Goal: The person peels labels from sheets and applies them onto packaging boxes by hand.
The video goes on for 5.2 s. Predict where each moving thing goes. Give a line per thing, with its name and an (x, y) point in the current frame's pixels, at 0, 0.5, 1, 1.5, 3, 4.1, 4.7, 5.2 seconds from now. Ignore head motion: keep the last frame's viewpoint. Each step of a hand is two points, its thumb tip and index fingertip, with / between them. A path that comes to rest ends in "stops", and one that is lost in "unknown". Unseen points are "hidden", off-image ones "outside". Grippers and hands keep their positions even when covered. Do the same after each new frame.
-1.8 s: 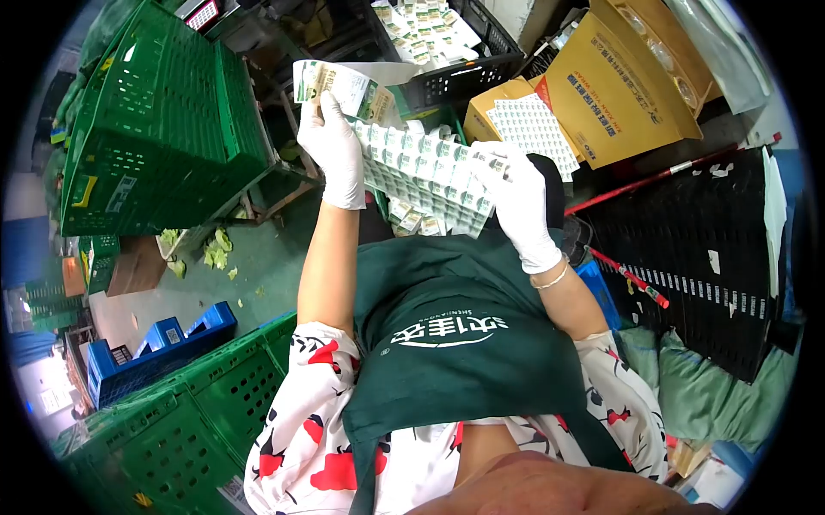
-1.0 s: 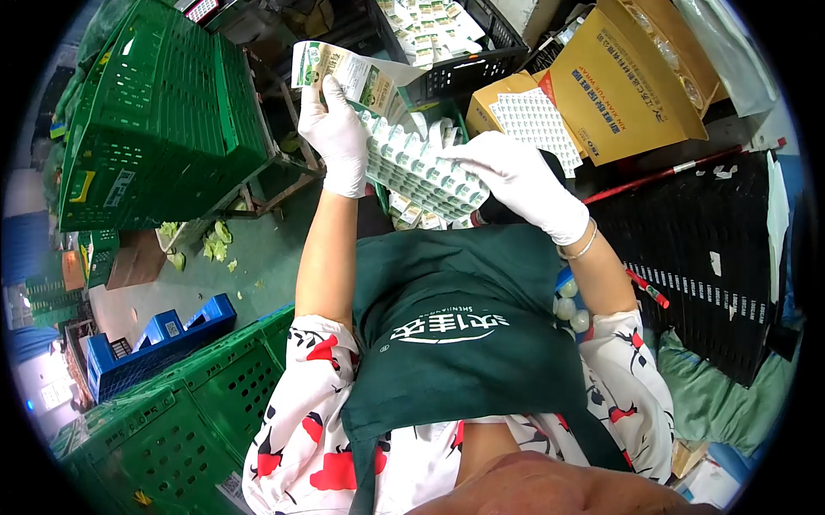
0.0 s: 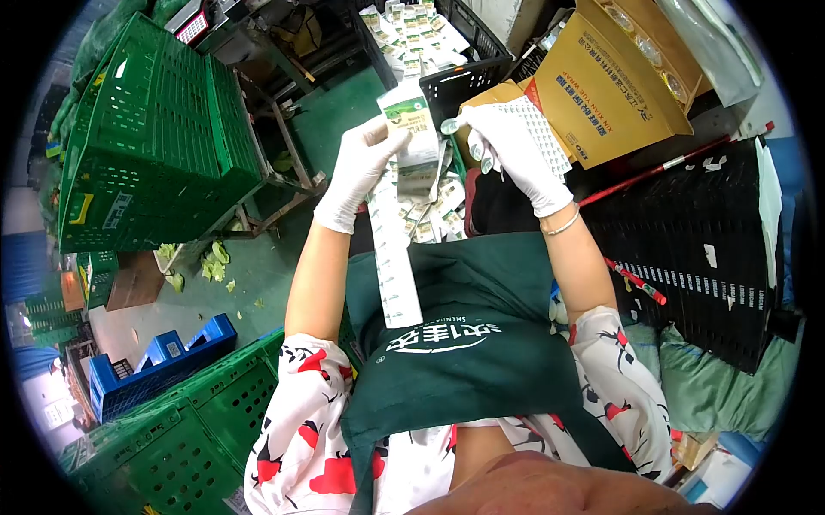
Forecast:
white sheet of small green stickers: (393, 247) (372, 264) (398, 261) (396, 257) (411, 202) (353, 258) (384, 260) (369, 258)
long strip of green and white product labels: (411, 126) (419, 144) (423, 136) (417, 138) (357, 98) (412, 136) (429, 137) (419, 151)
left hand: (408, 132)/(412, 120) (405, 136)/(416, 135) (421, 144)/(427, 133) (423, 146)/(427, 135) (354, 104)/(363, 98) (407, 139)/(417, 120) (426, 144)/(431, 125) (409, 138)/(419, 132)
right hand: (466, 119)/(458, 131) (431, 149)/(437, 155) (438, 124)/(462, 105) (447, 134)/(450, 115) (422, 205)/(425, 175) (459, 129)/(460, 156) (470, 112)/(462, 125) (441, 187)/(452, 191)

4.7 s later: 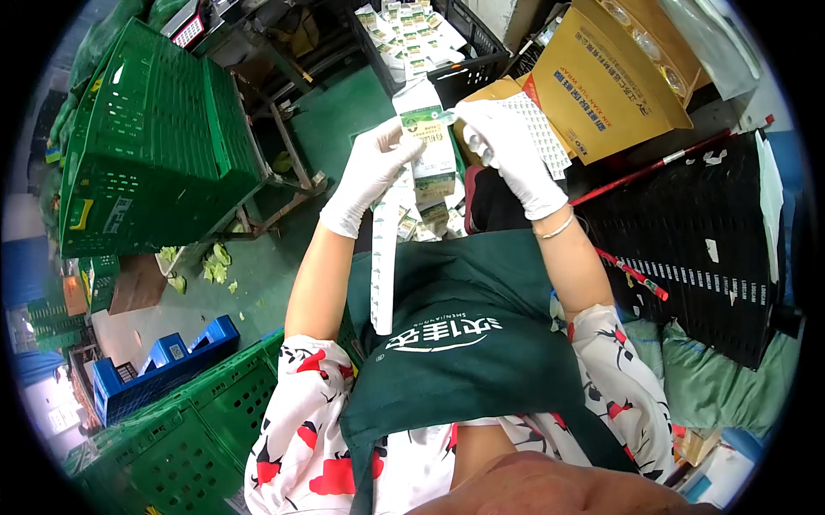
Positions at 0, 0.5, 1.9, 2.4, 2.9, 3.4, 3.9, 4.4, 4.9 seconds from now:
white sheet of small green stickers: (383, 260) (368, 257) (371, 250) (378, 260) (407, 236) (374, 247) (389, 257) (379, 247) (401, 211)
long strip of green and white product labels: (425, 135) (416, 150) (403, 139) (415, 131) (391, 100) (413, 139) (421, 137) (411, 133) (369, 117)
left hand: (423, 143)/(427, 124) (405, 137)/(415, 130) (397, 132)/(402, 128) (419, 148)/(426, 136) (400, 120)/(402, 109) (398, 122)/(409, 112) (424, 154)/(428, 139) (408, 136)/(414, 123) (358, 114)/(361, 107)
right hand: (465, 109)/(458, 123) (438, 185)/(449, 190) (428, 163)/(433, 159) (421, 116)/(429, 91) (405, 163)/(409, 152) (424, 127)/(442, 76) (428, 121)/(446, 87) (445, 121)/(441, 114) (441, 139)/(444, 132)

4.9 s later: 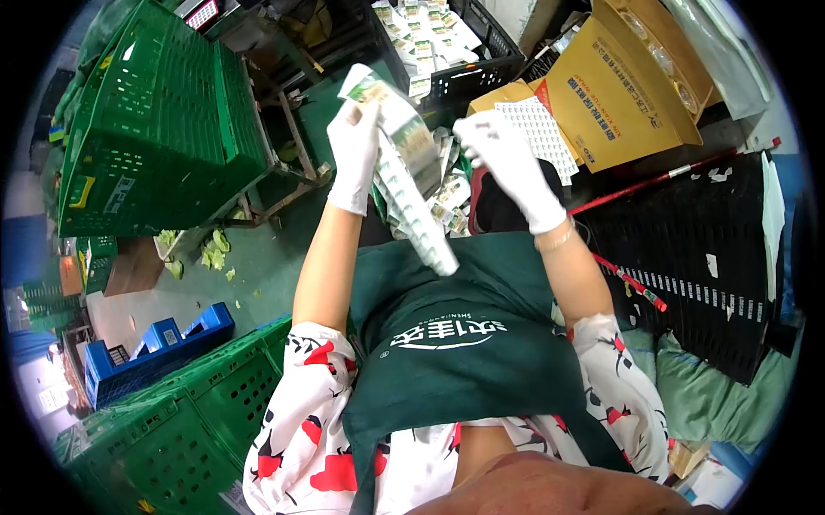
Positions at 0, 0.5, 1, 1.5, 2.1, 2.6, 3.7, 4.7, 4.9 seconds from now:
white sheet of small green stickers: (412, 206) (416, 181) (434, 166) (428, 168) (371, 241) (402, 235) (400, 248) (396, 234) (402, 242)
long strip of green and white product labels: (387, 109) (345, 90) (338, 87) (340, 79) (433, 121) (432, 119) (443, 125) (428, 120) (440, 124)
left hand: (376, 106)/(379, 99) (338, 93)/(339, 84) (333, 89)/(330, 78) (342, 85)/(337, 74) (431, 128)/(436, 106) (431, 122)/(435, 113) (446, 141)/(451, 127) (424, 119)/(431, 114) (438, 133)/(445, 120)
right hand: (460, 137)/(463, 130) (463, 174)/(465, 160) (490, 148)/(493, 150) (474, 166)/(455, 147) (499, 107)/(503, 143) (493, 104)/(487, 132) (466, 100)/(481, 92) (460, 139)/(457, 128) (472, 108)/(467, 88)

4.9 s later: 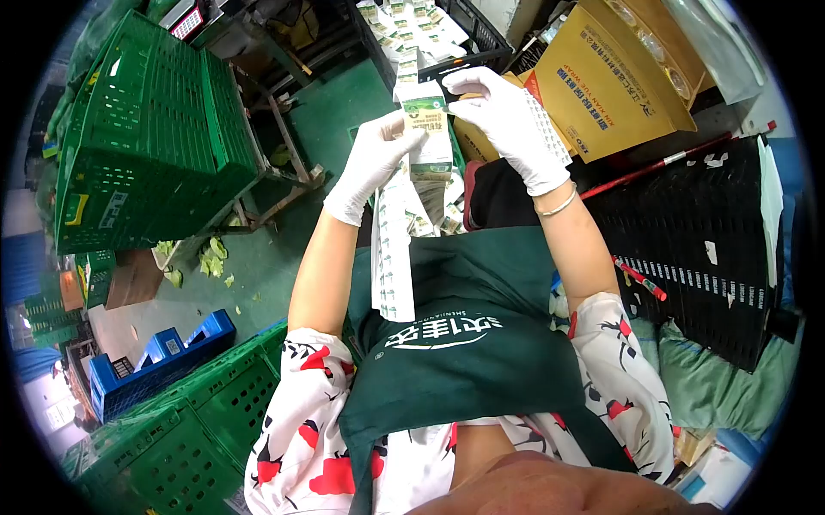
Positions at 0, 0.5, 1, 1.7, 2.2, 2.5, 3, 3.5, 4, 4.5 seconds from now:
white sheet of small green stickers: (392, 245) (410, 221) (406, 202) (362, 250) (400, 238) (382, 242) (401, 245) (390, 243) (377, 241) (387, 254)
long strip of green and white product labels: (424, 124) (394, 103) (373, 90) (423, 131) (424, 118) (416, 132) (417, 124) (413, 118) (403, 131) (420, 130)
left hand: (423, 133)/(429, 119) (391, 114)/(391, 101) (379, 102)/(371, 90) (416, 129)/(421, 118) (424, 125)/(427, 109) (404, 121)/(408, 113) (424, 130)/(427, 116) (416, 126)/(421, 115) (398, 118)/(403, 114) (427, 142)/(430, 127)
right hand: (455, 106)/(450, 85) (446, 129)/(452, 111) (423, 182)/(403, 152) (427, 116)/(433, 138) (437, 98)/(438, 97) (427, 131)/(436, 139) (426, 105)/(438, 94) (445, 112)/(448, 97) (435, 166)/(434, 157) (426, 115)/(428, 89)

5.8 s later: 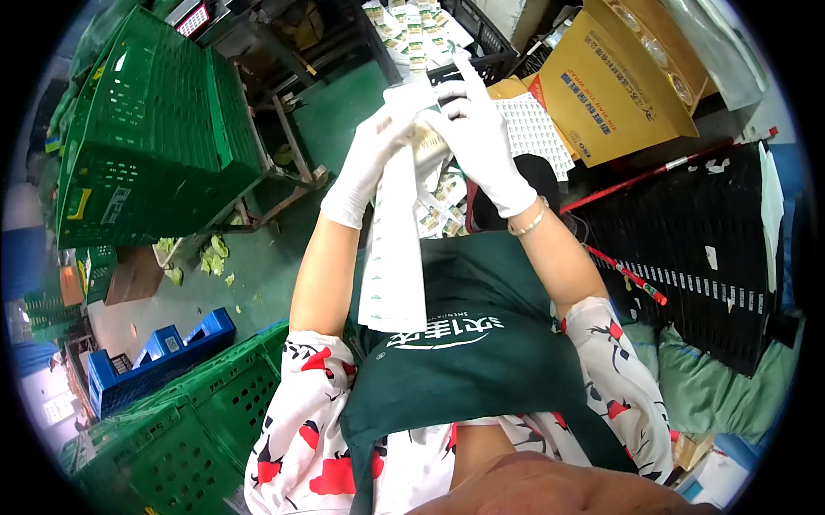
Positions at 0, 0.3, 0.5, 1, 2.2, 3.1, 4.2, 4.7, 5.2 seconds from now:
white sheet of small green stickers: (393, 245) (388, 237) (406, 249) (379, 236) (421, 171) (420, 152) (364, 244) (394, 242) (385, 256)
long strip of green and white product labels: (418, 122) (406, 113) (422, 121) (408, 125) (344, 92) (314, 82) (431, 129) (428, 124) (428, 147)
left hand: (411, 118)/(416, 108) (406, 120)/(410, 105) (424, 135)/(430, 118) (401, 115)/(413, 111) (330, 92)/(329, 81) (307, 88)/(305, 76) (429, 134)/(435, 112) (428, 131)/(433, 120) (424, 133)/(430, 126)
right hand: (426, 120)/(454, 63) (459, 113)/(472, 79) (432, 109)/(446, 81) (441, 135)/(437, 108) (457, 183)/(465, 158) (481, 162)/(479, 150) (467, 109)/(480, 141) (478, 115)/(471, 130) (442, 148)/(442, 158)

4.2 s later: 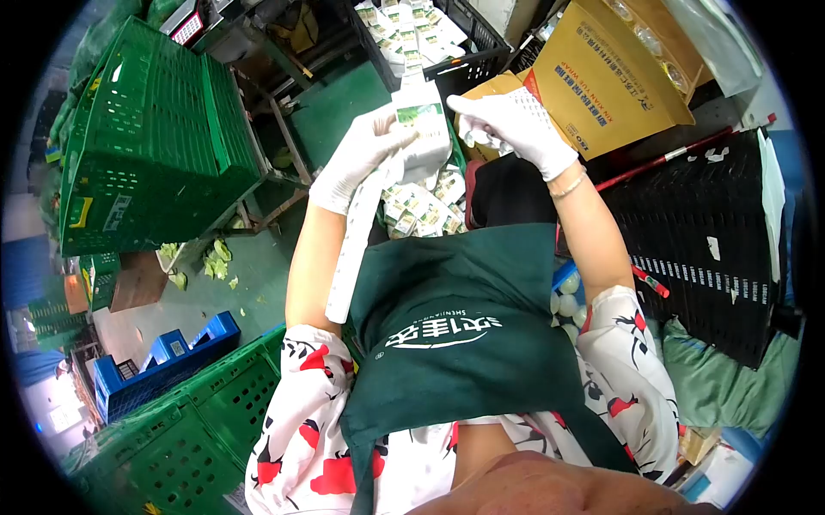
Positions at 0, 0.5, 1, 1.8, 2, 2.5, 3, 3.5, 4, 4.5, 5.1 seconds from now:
white sheet of small green stickers: (357, 242) (388, 239) (379, 253) (374, 242) (384, 250) (376, 239) (388, 250) (414, 196) (396, 179) (361, 239) (394, 227)
long strip of green and white product labels: (420, 126) (417, 121) (418, 144) (413, 133) (424, 129) (409, 133) (424, 134) (372, 85) (362, 85) (401, 125) (409, 112)
left hand: (417, 131)/(424, 109) (417, 128)/(423, 117) (413, 130)/(420, 123) (406, 124)/(413, 119) (422, 139)/(427, 122) (401, 122)/(404, 112) (422, 138)/(431, 125) (374, 96)/(368, 81) (366, 93)/(359, 82) (398, 125)/(402, 102) (407, 111)/(409, 98)
right hand: (454, 104)/(469, 135) (465, 110)/(460, 125) (431, 144)/(432, 154) (437, 156)/(441, 151) (453, 117)/(453, 98) (431, 155)/(432, 154) (419, 110)/(423, 83) (417, 175)/(414, 143) (425, 184)/(404, 147) (445, 104)/(456, 130) (453, 89)/(443, 98)

